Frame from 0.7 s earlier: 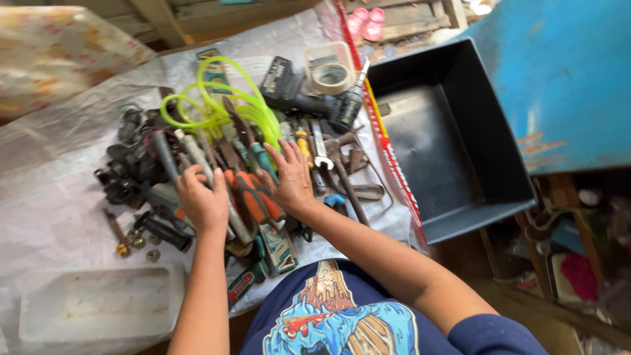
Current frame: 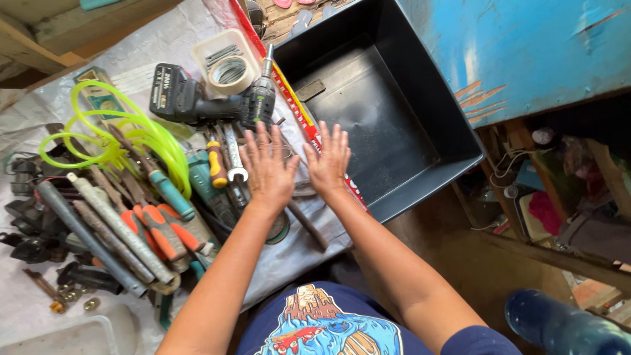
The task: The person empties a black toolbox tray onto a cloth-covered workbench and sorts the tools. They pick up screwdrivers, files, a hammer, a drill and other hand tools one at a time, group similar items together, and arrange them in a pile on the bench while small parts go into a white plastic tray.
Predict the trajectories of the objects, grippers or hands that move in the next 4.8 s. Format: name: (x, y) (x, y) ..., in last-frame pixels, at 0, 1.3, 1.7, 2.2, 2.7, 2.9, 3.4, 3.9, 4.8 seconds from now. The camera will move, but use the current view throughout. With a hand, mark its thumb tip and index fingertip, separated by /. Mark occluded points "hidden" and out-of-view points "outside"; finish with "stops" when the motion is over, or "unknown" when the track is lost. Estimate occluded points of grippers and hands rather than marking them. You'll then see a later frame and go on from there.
metal L-shaped try square: (307, 95) (319, 104) (336, 88) (335, 79) (263, 135) (246, 154) (177, 189) (112, 216) (101, 232)
left hand: (298, 157)/(274, 127) (354, 124)/(343, 102) (355, 120)/(343, 98) (349, 109)/(330, 97) (276, 158)/(270, 149) (260, 168)/(255, 161) (211, 189)/(204, 183) (180, 196)/(162, 191) (196, 201)/(156, 189)
right hand: (304, 146)/(324, 122) (337, 137)/(340, 140) (355, 115)/(355, 117) (356, 125)/(352, 127) (298, 166)/(299, 170) (285, 178)/(285, 181) (244, 191)/(238, 184) (210, 191)/(209, 181) (203, 186)/(191, 158)

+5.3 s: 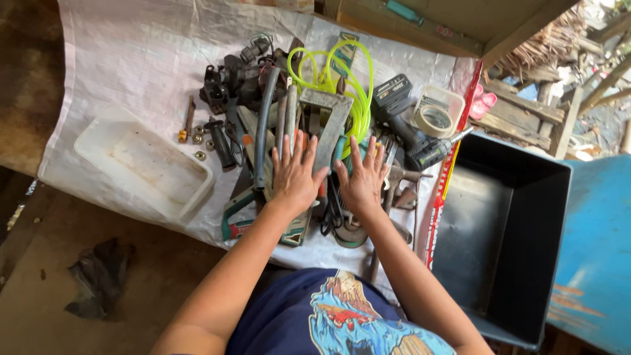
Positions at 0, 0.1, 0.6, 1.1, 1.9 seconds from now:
left hand: (328, 169)/(314, 136) (327, 172)/(313, 139) (312, 167)/(303, 133) (289, 170)/(288, 134) (274, 166)/(265, 131)
right hand: (337, 165)/(354, 139) (336, 165)/(353, 139) (332, 159)/(352, 133) (318, 157)/(345, 136) (307, 151)/(332, 129)

